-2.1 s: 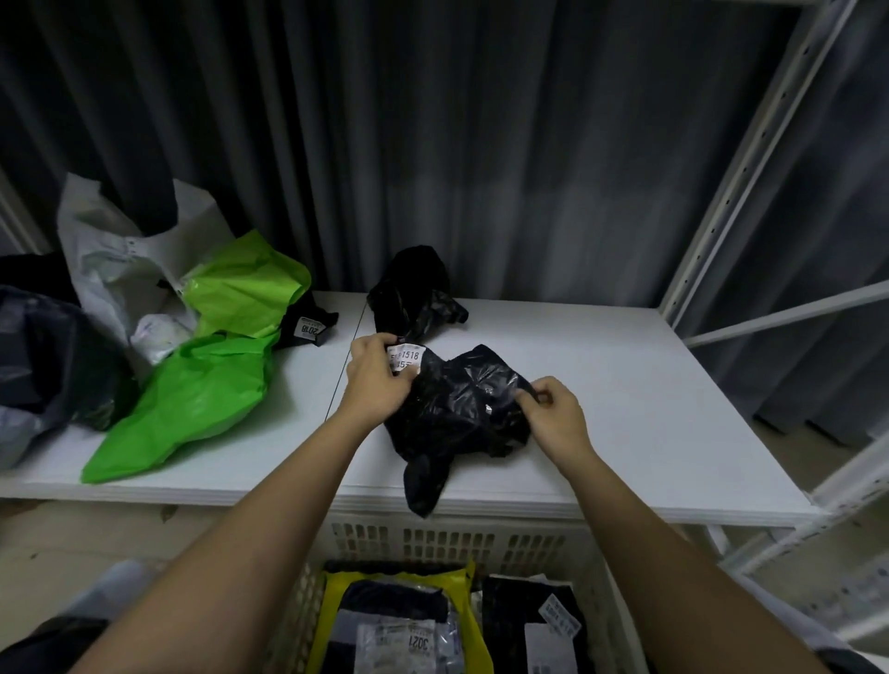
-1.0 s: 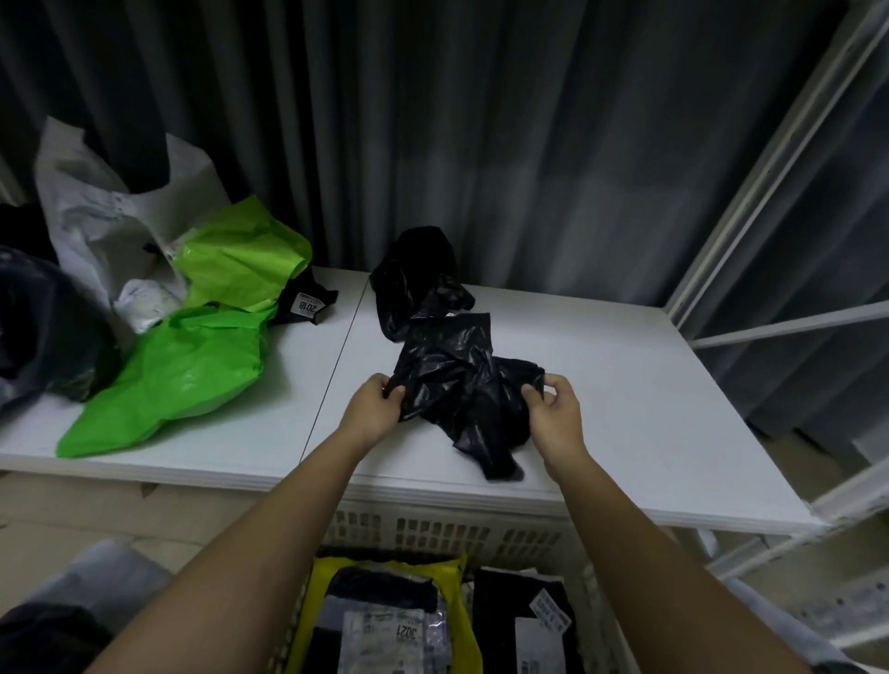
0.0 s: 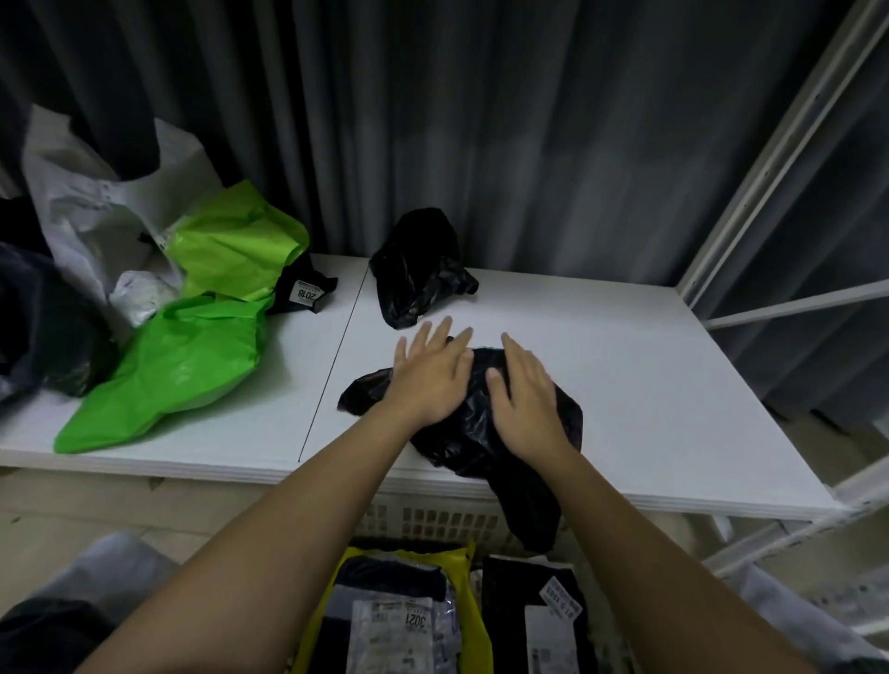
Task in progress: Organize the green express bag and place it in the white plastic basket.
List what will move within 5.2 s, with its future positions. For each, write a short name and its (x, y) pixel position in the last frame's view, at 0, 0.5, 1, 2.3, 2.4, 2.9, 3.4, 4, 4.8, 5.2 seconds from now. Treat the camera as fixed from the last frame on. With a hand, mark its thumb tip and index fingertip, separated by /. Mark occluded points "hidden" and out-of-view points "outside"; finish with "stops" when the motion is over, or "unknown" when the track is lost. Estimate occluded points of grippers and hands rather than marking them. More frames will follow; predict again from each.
black plastic mailer bag: (475, 420) (457, 423) (452, 421) (450, 434) (456, 432) (460, 432) (490, 421) (525, 436) (496, 465) (476, 435)
left hand: (468, 349)/(467, 322) (461, 394)/(459, 359) (454, 413)/(447, 375) (449, 419)/(442, 383) (450, 418)/(440, 380) (453, 418)/(435, 376) (456, 350)/(444, 292) (453, 318)/(446, 297) (318, 259)/(324, 244) (350, 270)/(343, 263)
right hand: (491, 367)/(502, 333) (464, 403)/(478, 359) (457, 422)/(467, 382) (460, 410)/(463, 389) (477, 384)/(477, 360) (491, 373)/(497, 366) (524, 358)/(529, 357) (601, 352)/(611, 345) (670, 333)/(659, 361) (641, 329)/(624, 347)

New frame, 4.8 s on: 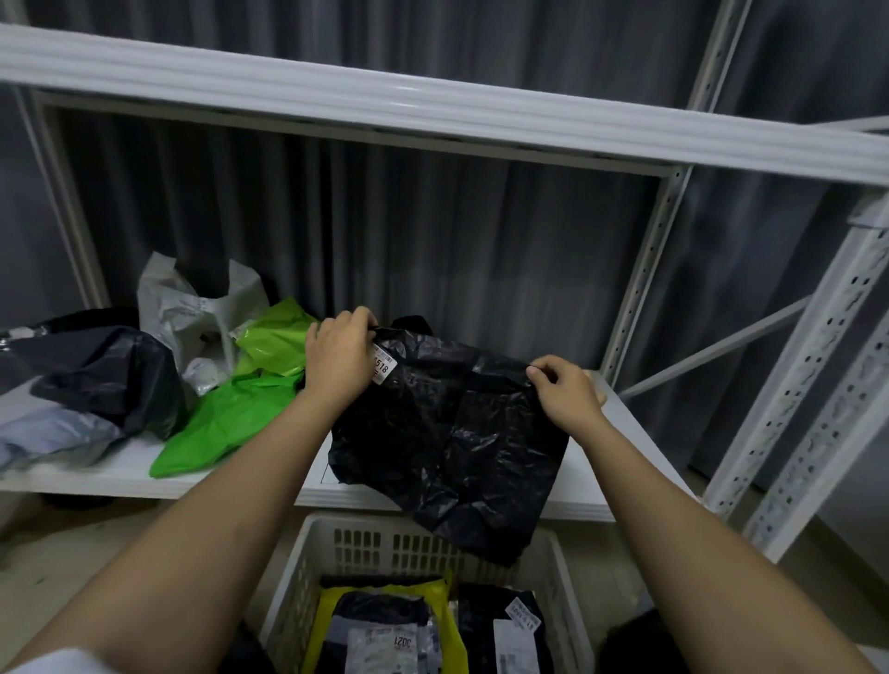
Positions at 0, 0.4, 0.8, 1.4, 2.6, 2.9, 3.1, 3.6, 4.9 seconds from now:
black plastic mailer bag: (450, 434) (442, 433) (447, 441) (444, 456) (440, 457) (443, 447) (444, 450) (445, 446) (435, 461)
left hand: (365, 331)/(367, 325) (374, 340)/(369, 338) (387, 358)/(383, 364) (441, 427)/(431, 407) (427, 425)/(422, 411) (426, 452)/(410, 439) (402, 508)/(386, 476) (355, 488)/(365, 470) (408, 470)/(404, 446)
right hand: (530, 364)/(526, 378) (528, 370)/(522, 382) (516, 376)/(516, 381) (444, 434)/(455, 415) (447, 432)/(451, 419) (446, 459)/(453, 443) (461, 515)/(467, 488) (521, 527)/(503, 494) (444, 473)/(451, 457)

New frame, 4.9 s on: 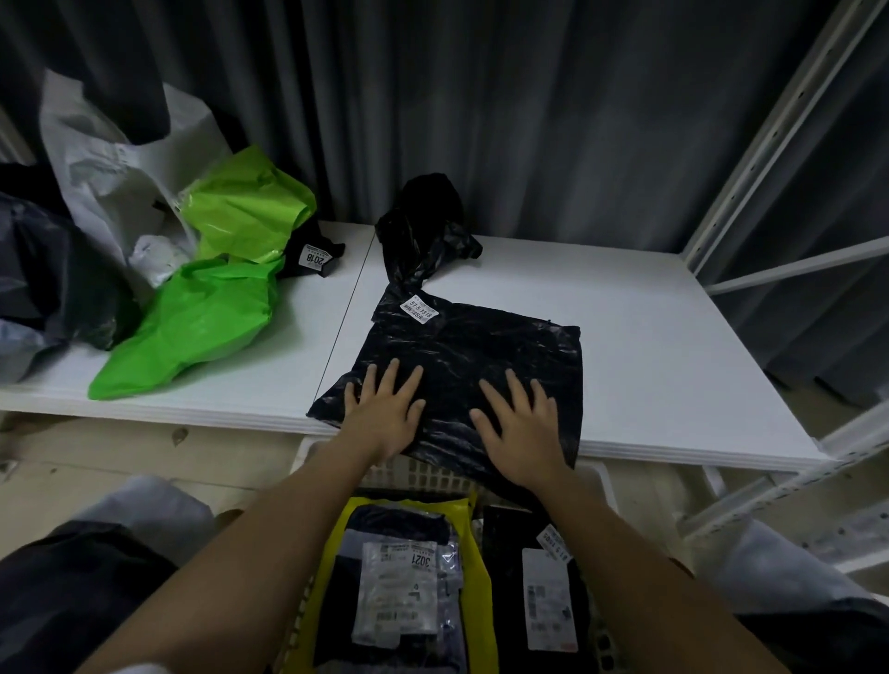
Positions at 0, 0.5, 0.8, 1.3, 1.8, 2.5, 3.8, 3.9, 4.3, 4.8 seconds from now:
black plastic mailer bag: (461, 386) (454, 381) (455, 380) (474, 421) (471, 414) (473, 404) (479, 379) (478, 380) (489, 409) (478, 445)
left hand: (424, 397)/(420, 363) (429, 401)/(408, 361) (428, 399)/(406, 360) (441, 394)/(430, 360) (454, 363)/(448, 321) (463, 337)/(440, 308) (463, 388)/(452, 352) (464, 390)/(451, 355) (466, 397)/(443, 376) (472, 377)/(500, 336)
right hand: (473, 408)/(482, 379) (445, 408)/(463, 368) (445, 412)/(463, 372) (473, 402)/(486, 401) (477, 352)/(486, 315) (484, 339)/(503, 312) (549, 365)/(587, 342) (547, 368)/(579, 356) (547, 367)/(543, 359) (516, 406)/(515, 409)

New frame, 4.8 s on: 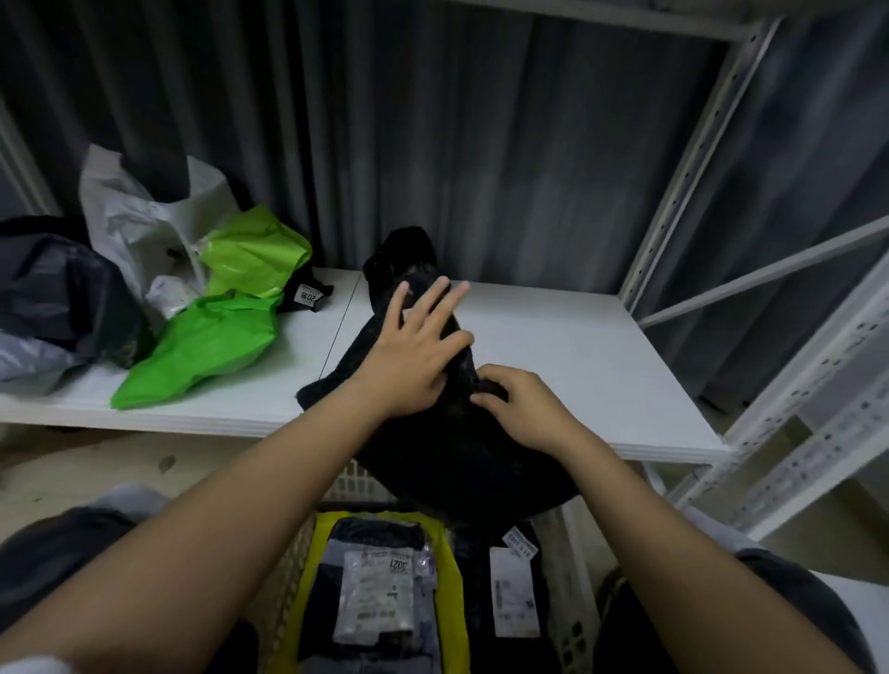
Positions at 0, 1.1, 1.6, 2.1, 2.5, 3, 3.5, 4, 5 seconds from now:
black plastic mailer bag: (442, 424) (394, 487) (458, 439) (395, 562) (382, 604) (391, 625) (388, 613) (385, 541) (385, 541)
left hand: (436, 373)/(457, 341) (386, 399)/(395, 347) (369, 427)/(378, 429) (322, 530)/(303, 512) (313, 536)/(309, 521) (342, 603)/(357, 546) (332, 568)/(342, 547) (311, 482)/(310, 480) (195, 382)/(171, 359)
right hand: (470, 392)/(469, 395) (407, 444)/(402, 443) (507, 416)/(503, 404) (462, 548)/(468, 548) (436, 571)/(463, 561) (424, 662)/(416, 562) (410, 580)/(409, 539) (362, 490)/(363, 476) (272, 345)/(263, 331)

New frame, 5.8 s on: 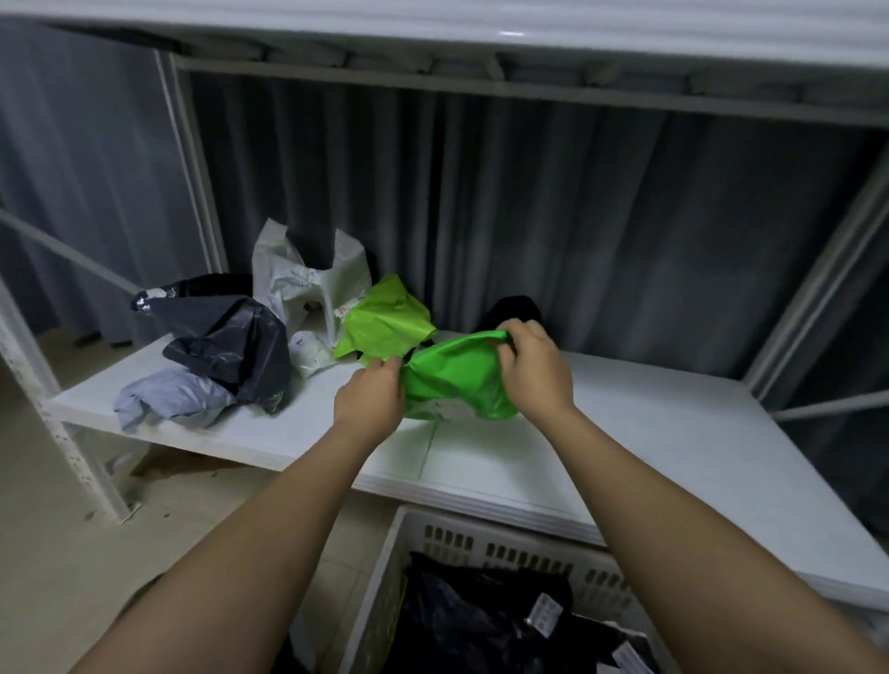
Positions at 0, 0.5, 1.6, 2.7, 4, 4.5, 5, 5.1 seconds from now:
bright green express bag: (456, 378) (607, 388) (577, 433) (557, 462) (553, 464) (553, 468) (555, 486) (555, 490)
left hand: (397, 373)/(397, 364) (620, 372)/(595, 323) (531, 349)/(528, 363) (559, 436)/(548, 399) (553, 452)/(543, 418) (550, 450)/(537, 425) (518, 396)/(491, 383) (516, 394)/(492, 383)
right hand: (502, 342)/(498, 335) (637, 322)/(633, 317) (632, 413)/(657, 387) (562, 435)/(569, 403) (554, 453)/(564, 422) (552, 456)/(560, 430) (605, 425)/(623, 415) (610, 420)/(621, 411)

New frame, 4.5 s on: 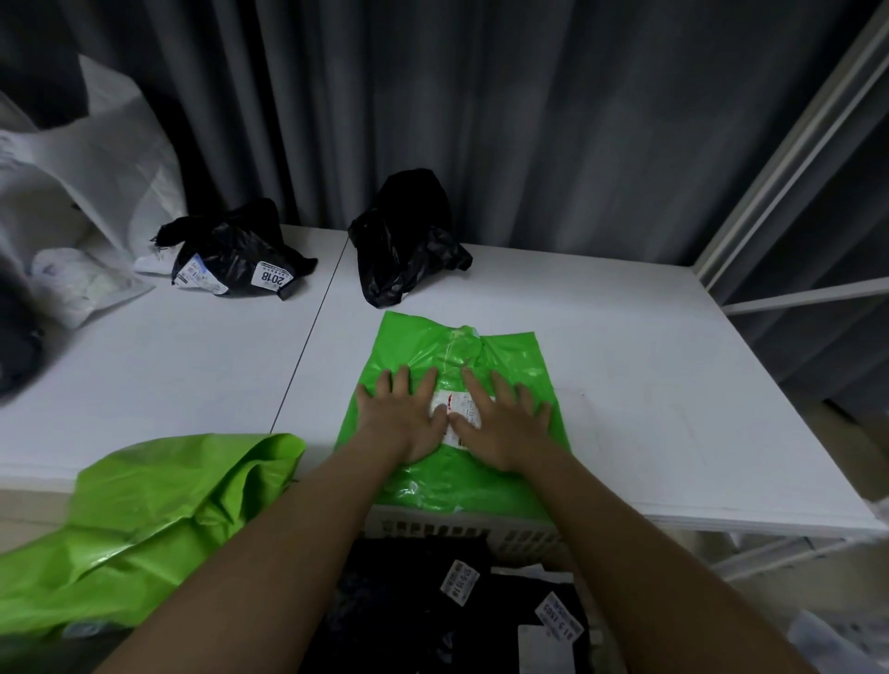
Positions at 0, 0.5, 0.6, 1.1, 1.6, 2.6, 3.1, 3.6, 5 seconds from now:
bright green express bag: (456, 414) (464, 428) (463, 433) (475, 431) (464, 424) (465, 430) (463, 419) (473, 420) (473, 422)
left hand: (446, 400)/(431, 362) (403, 323)/(367, 305) (402, 320)/(369, 306) (396, 313)/(369, 287) (456, 373)/(448, 332) (453, 374)/(447, 344) (458, 418)/(447, 376) (454, 424)/(449, 379) (456, 399)/(453, 358)
right hand: (448, 409)/(462, 366) (522, 350)/(545, 331) (529, 343)/(543, 327) (552, 331)/(567, 309) (460, 385)/(470, 345) (461, 386)/(467, 353) (461, 376)/(466, 345) (469, 446)/(475, 393) (475, 393)/(478, 359)

